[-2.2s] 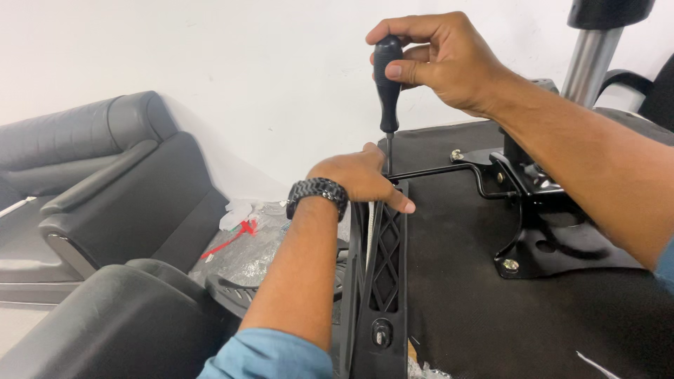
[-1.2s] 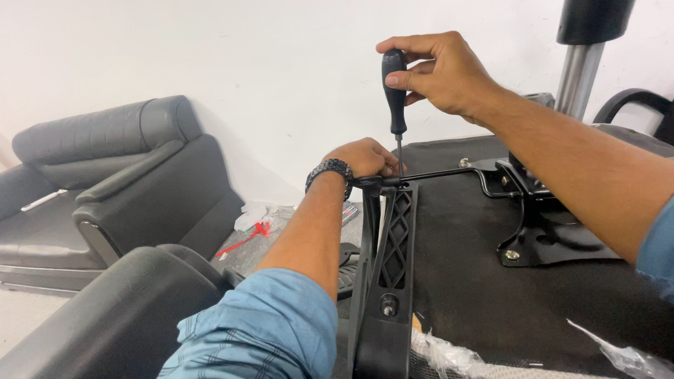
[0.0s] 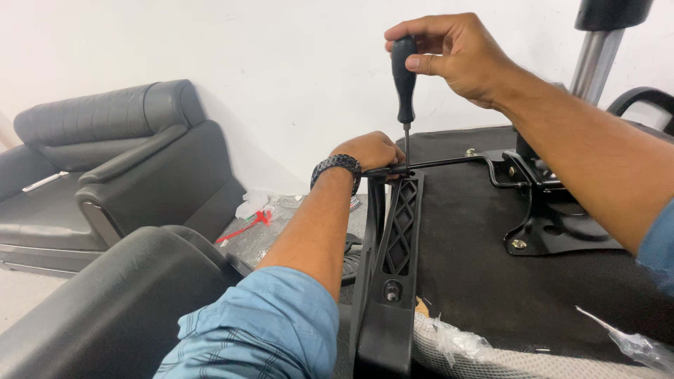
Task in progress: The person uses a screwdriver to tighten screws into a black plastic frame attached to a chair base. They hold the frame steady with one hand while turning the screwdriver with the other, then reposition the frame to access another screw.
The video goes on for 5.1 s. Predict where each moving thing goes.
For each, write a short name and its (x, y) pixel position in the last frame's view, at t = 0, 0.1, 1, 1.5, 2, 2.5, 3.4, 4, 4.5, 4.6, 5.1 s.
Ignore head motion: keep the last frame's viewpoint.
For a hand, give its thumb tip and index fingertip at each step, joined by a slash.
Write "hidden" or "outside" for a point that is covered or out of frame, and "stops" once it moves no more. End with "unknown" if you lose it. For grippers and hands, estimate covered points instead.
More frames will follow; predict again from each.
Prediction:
right hand: (401, 63)/(386, 38) (407, 70)/(390, 46) (406, 55)/(401, 36) (405, 60)/(400, 39) (405, 58)/(397, 42) (408, 57)/(395, 39) (412, 53)/(400, 37) (403, 59)/(398, 41) (401, 59)/(406, 43) (406, 62)/(399, 33) (403, 62)/(398, 27)

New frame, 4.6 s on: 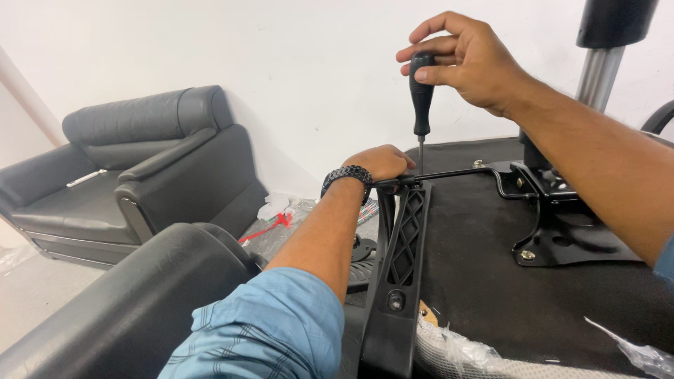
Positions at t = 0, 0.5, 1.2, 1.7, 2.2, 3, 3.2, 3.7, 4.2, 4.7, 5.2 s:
right hand: (422, 73)/(416, 45) (419, 73)/(415, 38) (418, 86)/(409, 53) (420, 77)/(409, 52) (424, 72)/(413, 51) (423, 64)/(413, 50) (419, 72)/(418, 54) (420, 68)/(414, 48) (418, 66)/(406, 48) (414, 78)/(408, 58) (418, 71)/(412, 53)

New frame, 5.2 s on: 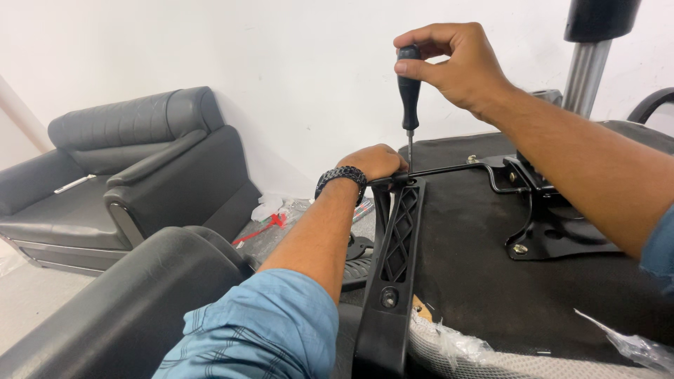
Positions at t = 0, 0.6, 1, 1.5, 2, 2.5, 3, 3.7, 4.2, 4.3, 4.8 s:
right hand: (406, 69)/(399, 51) (412, 59)/(401, 43) (410, 63)/(400, 43) (414, 63)/(404, 45) (407, 65)/(403, 46) (405, 68)/(402, 49) (412, 55)/(412, 30) (401, 70)/(418, 41) (403, 68)/(425, 40) (404, 71)/(424, 40) (396, 74)/(400, 45)

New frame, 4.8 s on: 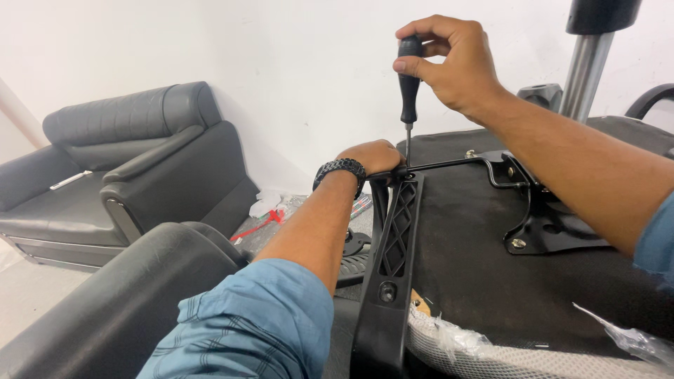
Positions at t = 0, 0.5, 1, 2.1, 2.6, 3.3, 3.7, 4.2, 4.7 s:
left hand: (398, 162)/(396, 176) (398, 162)/(397, 178) (396, 163)/(398, 174) (401, 165)/(397, 180) (398, 165)/(392, 178) (395, 162)/(395, 173) (396, 165)/(396, 170) (390, 163)/(388, 164) (391, 163)/(391, 165)
right hand: (396, 68)/(400, 39) (409, 52)/(399, 37) (407, 54)/(394, 38) (392, 78)/(415, 40) (386, 79)/(380, 43) (394, 65)/(393, 41) (405, 61)/(393, 40) (408, 57)/(396, 37) (408, 57)/(400, 38)

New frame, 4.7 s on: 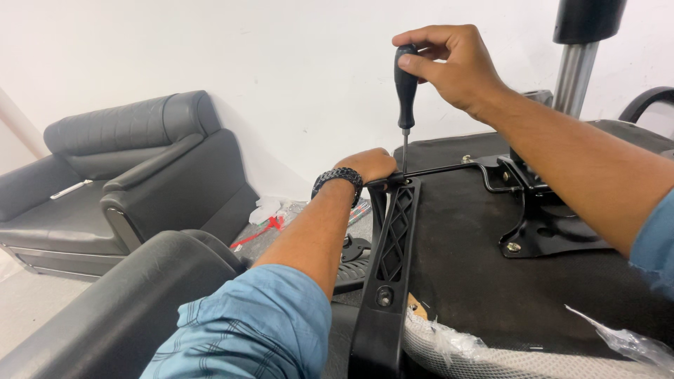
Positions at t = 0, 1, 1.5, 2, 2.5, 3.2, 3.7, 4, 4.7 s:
black-handled screwdriver: (406, 108) (400, 114) (404, 108) (407, 108) (404, 107) (427, 103) (419, 103) (414, 105) (424, 104)
left hand: (388, 167)/(388, 170) (391, 170)/(392, 182) (389, 170)/(391, 183) (392, 169)/(391, 184) (395, 171)/(395, 186) (403, 166)/(407, 183) stops
right hand: (403, 64)/(395, 46) (392, 92)/(383, 58) (397, 85)/(391, 47) (398, 84)/(392, 45) (398, 86)/(390, 49) (414, 82)/(423, 36) (415, 74)/(408, 40) (414, 74)/(401, 44) (419, 69)/(415, 41)

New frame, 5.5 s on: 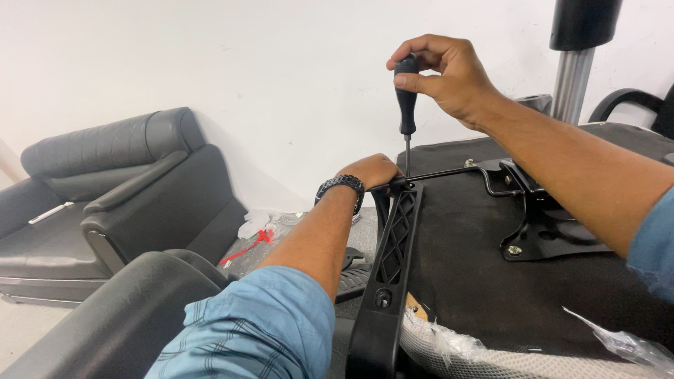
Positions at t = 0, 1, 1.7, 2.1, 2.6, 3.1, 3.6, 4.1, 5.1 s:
black-handled screwdriver: (408, 116) (405, 117) (399, 121) (396, 117) (396, 114) (393, 113) stops
left hand: (397, 172)/(397, 190) (393, 175)/(392, 191) (390, 176)/(388, 188) (391, 177)/(388, 192) (390, 175)/(387, 190) (388, 174)/(399, 176) (385, 171)/(383, 178) (386, 170)/(387, 178) (388, 171)/(387, 185)
right hand: (397, 84)/(394, 66) (395, 77)/(398, 59) (392, 86)/(377, 57) (392, 83)/(380, 60) (398, 72)/(382, 48) (395, 73)/(373, 50) (392, 77)/(370, 57) (396, 81)/(373, 59) (390, 92)/(375, 62)

